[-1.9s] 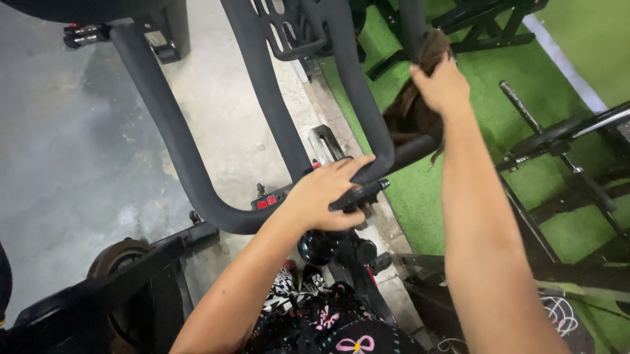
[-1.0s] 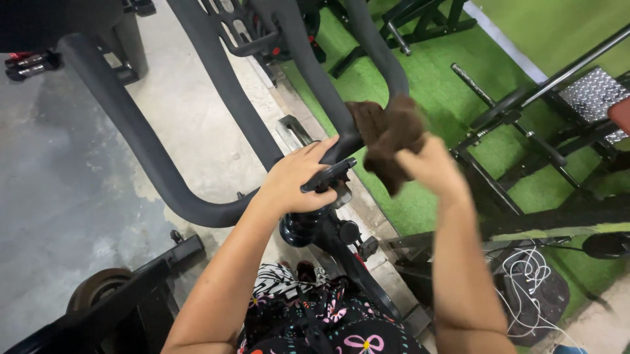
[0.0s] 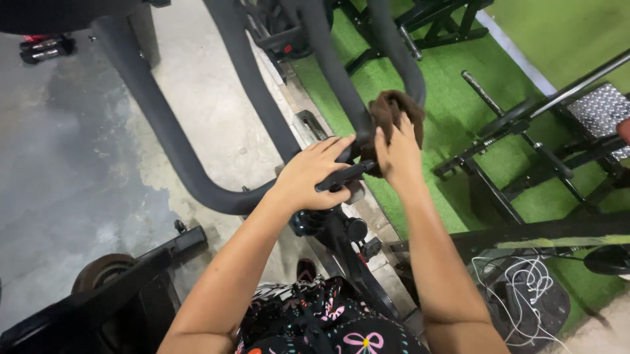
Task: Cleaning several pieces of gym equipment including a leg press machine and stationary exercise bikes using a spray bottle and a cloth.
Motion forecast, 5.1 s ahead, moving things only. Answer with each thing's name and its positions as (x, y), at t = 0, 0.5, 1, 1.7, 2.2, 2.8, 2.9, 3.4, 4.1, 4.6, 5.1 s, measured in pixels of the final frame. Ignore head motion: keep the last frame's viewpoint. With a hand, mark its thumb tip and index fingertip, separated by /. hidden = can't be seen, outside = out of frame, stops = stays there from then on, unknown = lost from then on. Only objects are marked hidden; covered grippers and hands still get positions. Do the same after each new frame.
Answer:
brown cloth: (396, 118) (362, 84) (342, 71) (340, 81) (310, 34) (311, 45) (318, 57) (327, 108) (246, 22) (257, 68) (289, 169)
black spray bottle: (325, 199) (288, 202) (275, 201) (282, 210) (288, 212) (286, 212) (284, 211) (237, 230) (154, 192) (172, 195) (168, 195)
left hand: (345, 195)/(352, 173) (295, 200)/(315, 193) (269, 192)/(294, 178) (283, 190)/(307, 172) (292, 193)/(305, 151) (291, 190)/(302, 148) (290, 190)/(305, 148) (251, 217)/(278, 189) (171, 173)/(164, 144) (186, 176)/(189, 150) (181, 180)/(185, 155)
right hand: (379, 132)/(382, 119) (330, 102)/(348, 73) (298, 52)/(319, 5) (318, 82)/(332, 26) outside (306, 19)/outside (315, 40)/(343, 11) (330, 84)/(336, 64) (217, 28)/outside (238, 99)/(212, 38) (289, 174)/(279, 148)

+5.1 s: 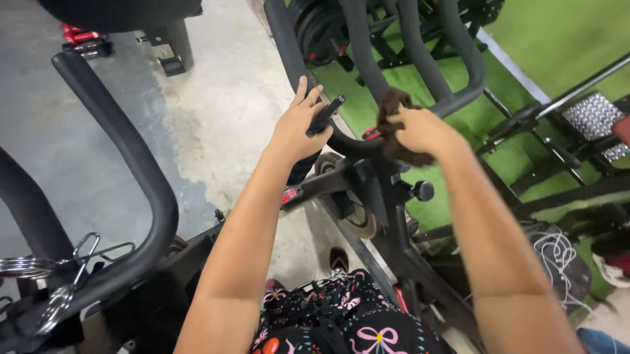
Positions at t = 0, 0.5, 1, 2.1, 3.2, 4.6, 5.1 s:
brown cloth: (399, 128) (348, 122) (289, 44) (406, 137) (422, 166) (442, 188) (407, 199)
black spray bottle: (312, 143) (283, 172) (249, 207) (345, 186) (391, 173) stops
left hand: (327, 129)/(330, 109) (295, 156)/(304, 128) (260, 198)/(265, 166) (356, 180)/(367, 155) (402, 176)/(404, 151) (393, 179)/(402, 154) (391, 180)/(400, 155)
right hand: (400, 131)/(388, 112) (351, 94)/(356, 59) (276, 71)/(259, 19) (424, 157)/(408, 146) (439, 145)/(435, 144) (452, 193)/(456, 174) (408, 194)/(426, 180)

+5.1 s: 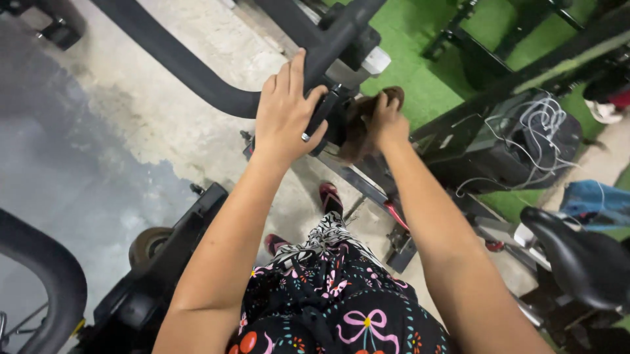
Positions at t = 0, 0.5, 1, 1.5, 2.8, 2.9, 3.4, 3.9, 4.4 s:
brown cloth: (366, 123) (355, 128) (351, 124) (284, 219) (223, 149) (220, 136) (226, 104) (230, 59) (245, 60)
black spray bottle: (320, 118) (321, 120) (280, 182) (256, 221) (188, 173) (190, 155) (199, 95) (224, 74) (244, 50)
left hand: (323, 124)/(322, 90) (326, 128)/(326, 90) (289, 185)/(288, 157) (267, 219)/(262, 197) (199, 161)/(184, 144) (200, 143)/(185, 127) (208, 97)/(205, 75) (227, 78)/(236, 59) (243, 59)/(257, 42)
right hand: (365, 118)/(382, 93) (361, 105)/(366, 99) (392, 116)/(390, 103) (296, 216)/(281, 185) (229, 149)/(223, 128) (225, 135)/(218, 113) (230, 89)/(214, 85) (234, 66)/(234, 45) (256, 58)/(268, 35)

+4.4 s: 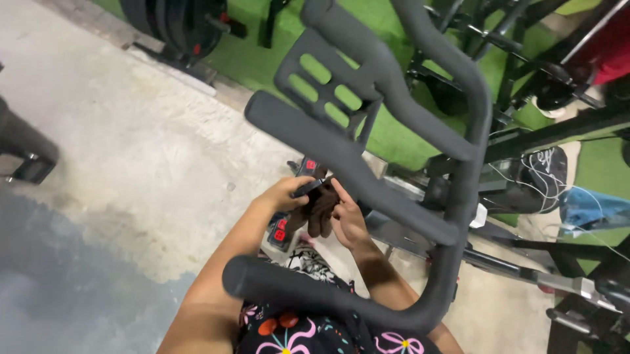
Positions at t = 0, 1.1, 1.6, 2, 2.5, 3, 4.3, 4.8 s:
brown cloth: (317, 209) (286, 203) (283, 215) (272, 236) (247, 227) (208, 183) (330, 239) (351, 229)
black spray bottle: (303, 192) (257, 180) (254, 182) (243, 201) (208, 200) (176, 150) (233, 175) (246, 182)
left hand: (306, 201)/(314, 180) (280, 187)/(293, 179) (255, 191)/(279, 180) (244, 216)/(269, 206) (212, 220)/(230, 212) (178, 158)/(197, 157) (232, 182)/(250, 176) (246, 186)/(260, 183)
right hand: (331, 208)/(330, 178) (316, 198)/(318, 188) (300, 219)/(305, 213) (296, 240)/(287, 226) (254, 233)/(253, 226) (225, 197)/(226, 180) (335, 251)/(340, 246) (344, 222)/(355, 227)

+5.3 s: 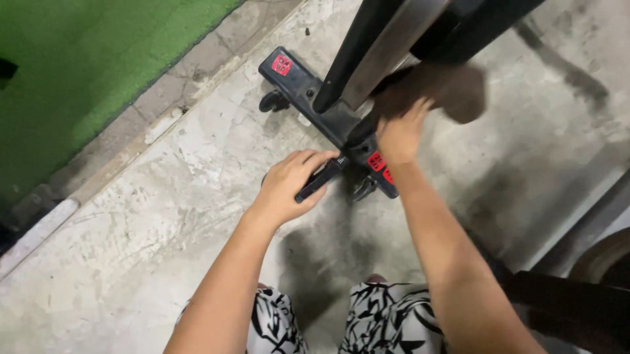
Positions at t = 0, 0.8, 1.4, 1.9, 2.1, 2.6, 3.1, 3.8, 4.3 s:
brown cloth: (433, 93) (400, 162) (348, 173) (334, 122) (339, 121) (317, 136) (322, 107) outside outside
black spray bottle: (310, 182) (316, 188) (288, 177) (274, 192) (273, 192) (283, 181) (285, 173) (315, 170) (331, 214)
left hand: (322, 189)/(334, 153) (326, 201)/(341, 172) (301, 186)/(311, 156) (286, 201)/(295, 167) (284, 199)/(293, 166) (291, 187)/(296, 154) (295, 178)/(296, 145) (332, 174)/(331, 131) (345, 222)/(345, 171)
right hand: (380, 122)/(396, 113) (380, 186)/(396, 164) (357, 156)/(357, 155) (306, 140)/(339, 114) (322, 142)/(337, 118) (315, 151)/(317, 128) (316, 127)/(317, 119) outside (411, 51)/outside

